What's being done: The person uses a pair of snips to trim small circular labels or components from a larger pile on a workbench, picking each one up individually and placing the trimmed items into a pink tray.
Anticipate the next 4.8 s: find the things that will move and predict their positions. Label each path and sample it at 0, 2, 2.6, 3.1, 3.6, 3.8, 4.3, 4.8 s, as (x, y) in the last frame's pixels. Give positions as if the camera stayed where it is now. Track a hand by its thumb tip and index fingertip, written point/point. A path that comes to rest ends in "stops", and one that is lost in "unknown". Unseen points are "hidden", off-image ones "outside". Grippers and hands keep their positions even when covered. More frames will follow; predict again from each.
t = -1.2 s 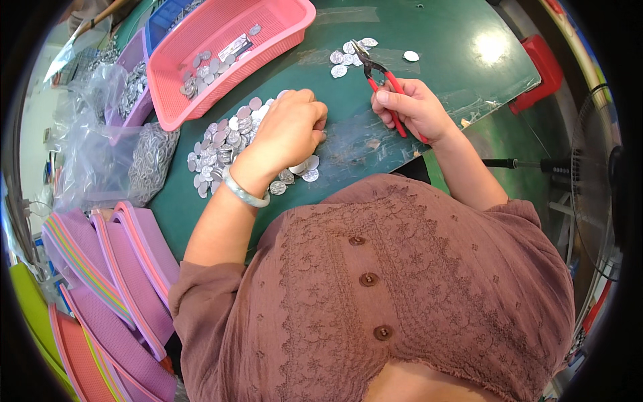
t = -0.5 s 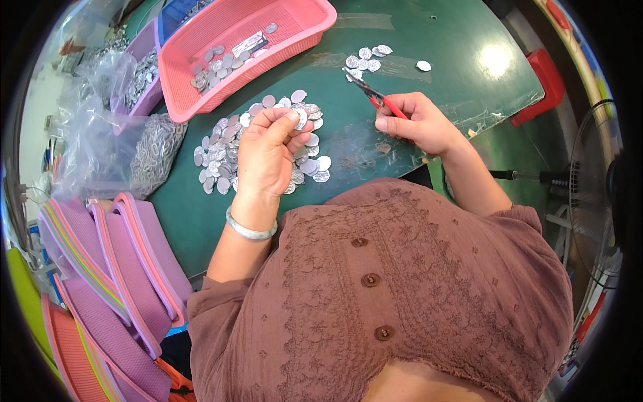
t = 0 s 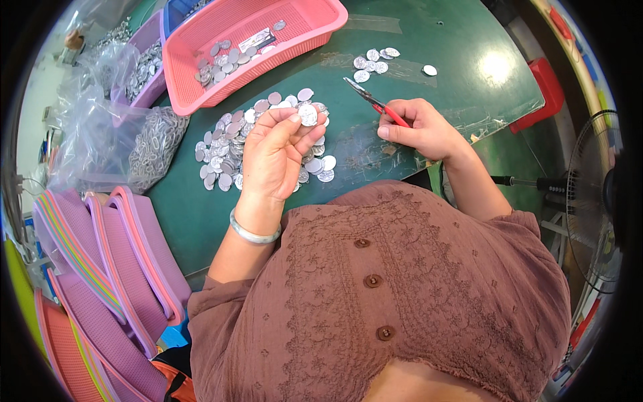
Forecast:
red-handled snips: (380, 107) (378, 104) (377, 108) (380, 107) (380, 107) (378, 106) (379, 107) (376, 122)
silver oval disc: (307, 115) (301, 106) (296, 109) (281, 132) hidden hidden hidden hidden
left hand: (295, 116)/(296, 111) (285, 103)/(301, 89) (289, 109)/(296, 101) (226, 104)/(286, 97) (192, 36)/(188, 27) (306, 100)/(306, 88) (323, 112)/(316, 109) (329, 110)/(327, 101)
right hand: (380, 133)/(389, 135) (380, 130)/(391, 135) (378, 135)/(390, 137) (379, 133)/(388, 135) (380, 132)/(388, 135) (379, 132)/(388, 134) (379, 133)/(390, 136) (378, 151)/(391, 141)

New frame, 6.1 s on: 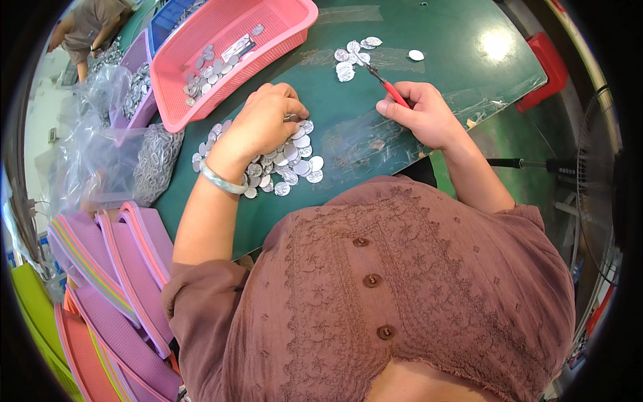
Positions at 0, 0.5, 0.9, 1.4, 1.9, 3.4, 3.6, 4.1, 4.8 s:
red-handled snips: (386, 84) (369, 102) (361, 113) (358, 115) (356, 115) (373, 88) stops
left hand: (292, 126)/(304, 113) (301, 101)/(307, 95) (304, 106)/(303, 95) (304, 111)/(299, 100) (298, 109)/(296, 98) (292, 135)/(287, 119) (288, 130)/(285, 118) (293, 137)/(289, 128) (281, 113)/(274, 112)
right hand: (380, 106)/(393, 112) (374, 133)/(389, 124) (367, 143)/(382, 129) (366, 145)/(380, 130) (364, 145)/(379, 130) (378, 113)/(388, 113) stops

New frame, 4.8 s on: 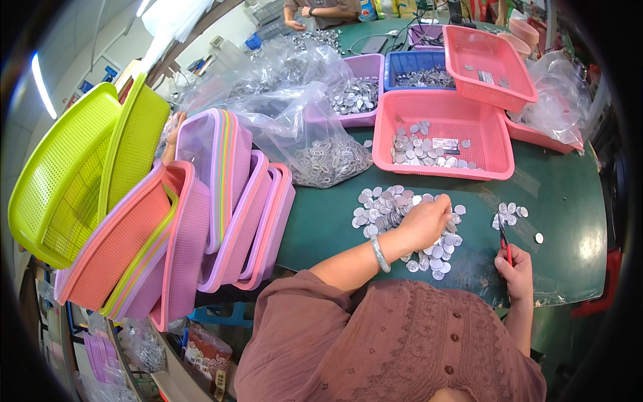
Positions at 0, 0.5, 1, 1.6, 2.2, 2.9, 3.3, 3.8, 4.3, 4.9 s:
silver oval disc: hidden (445, 218) (446, 213) (446, 207) (451, 205) (449, 208) (436, 215) (423, 169) hidden hidden
left hand: (448, 216)/(444, 212) (454, 225)/(456, 219) (455, 213)/(453, 216) (444, 198)/(453, 202) (438, 196)/(456, 198) (439, 200)/(455, 201) (414, 175)/(455, 204) (404, 130)/(445, 146) (455, 218)/(444, 210) (461, 222)/(466, 215)

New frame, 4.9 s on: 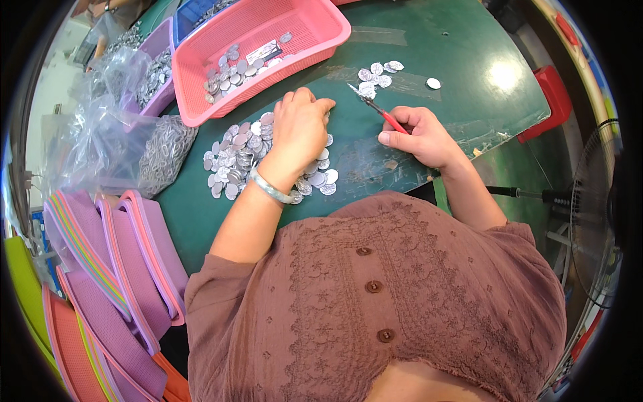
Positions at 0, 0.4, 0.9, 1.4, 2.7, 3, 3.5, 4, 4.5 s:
red-handled snips: (385, 115) (383, 114) (372, 124) (369, 130) (374, 130) (377, 129) (380, 129) (379, 125) (379, 121)
silver oval disc: hidden (322, 101) (319, 116) (323, 123) (318, 127) (319, 126) (314, 120) (280, 132) hidden
left hand: (323, 118)/(326, 108) (323, 103)/(320, 94) (317, 113)/(320, 106) (325, 122)/(325, 113) (321, 126)/(326, 121) (311, 125)/(323, 113) (289, 112)/(319, 109) (235, 95)/(303, 90) (304, 97)/(295, 87)
right hand: (380, 137)/(399, 140) (381, 140)/(392, 139) (375, 153)/(389, 142) (376, 157)/(391, 146) (377, 158)/(386, 157) (377, 157)/(386, 152) (381, 156)/(389, 152) (379, 150)/(387, 150) (378, 146)/(391, 148)

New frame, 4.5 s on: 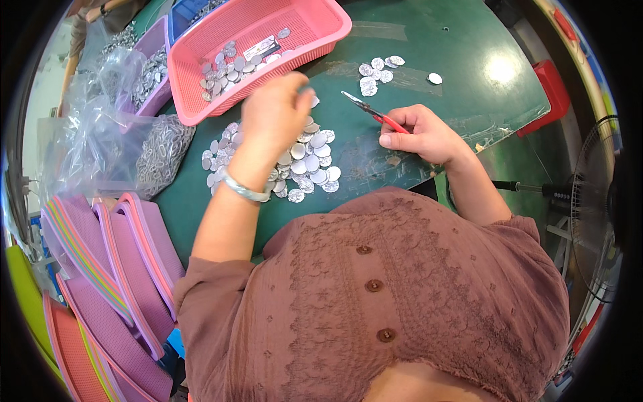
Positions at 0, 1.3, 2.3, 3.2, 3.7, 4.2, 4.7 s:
red-handled snips: (382, 117) (388, 107) (376, 121) (368, 133) (370, 138) (379, 118) (378, 122)
silver oval disc: hidden hidden (310, 108) (319, 123) (320, 127) (312, 118) (305, 117)
left hand: (305, 93)/(295, 83) (290, 61)/(289, 64) (312, 106)/(320, 105) (324, 124)/(330, 120) (324, 128)/(332, 124) (309, 124)/(320, 112) (284, 121)/(312, 108)
right hand: (381, 142)/(393, 144) (391, 128)/(395, 133) (377, 150)/(391, 143) (372, 159)/(388, 149) (372, 165)/(386, 161) (378, 143)/(385, 147) (376, 147)/(387, 150)

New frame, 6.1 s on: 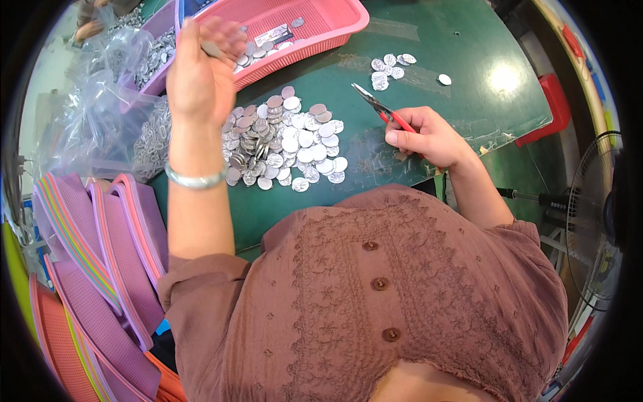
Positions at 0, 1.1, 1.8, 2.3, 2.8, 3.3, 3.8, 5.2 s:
red-handled snips: (388, 114) (387, 118) (377, 125) (374, 124) (374, 124) (375, 125) (374, 131) (376, 130)
silver oval disc: hidden (314, 105) (323, 108) (327, 110) (327, 110) (328, 111) stops
left hand: (192, 25)/(223, 22) (312, 105)/(317, 91) (324, 106)/(327, 102) (328, 108)/(334, 102) (327, 109)/(332, 103) (328, 110)/(334, 105) (332, 117)/(335, 108) (331, 116)/(334, 108)
right hand: (387, 137)/(394, 141) (384, 142)/(394, 145) (378, 156)/(394, 146) (375, 152)/(392, 144) stops

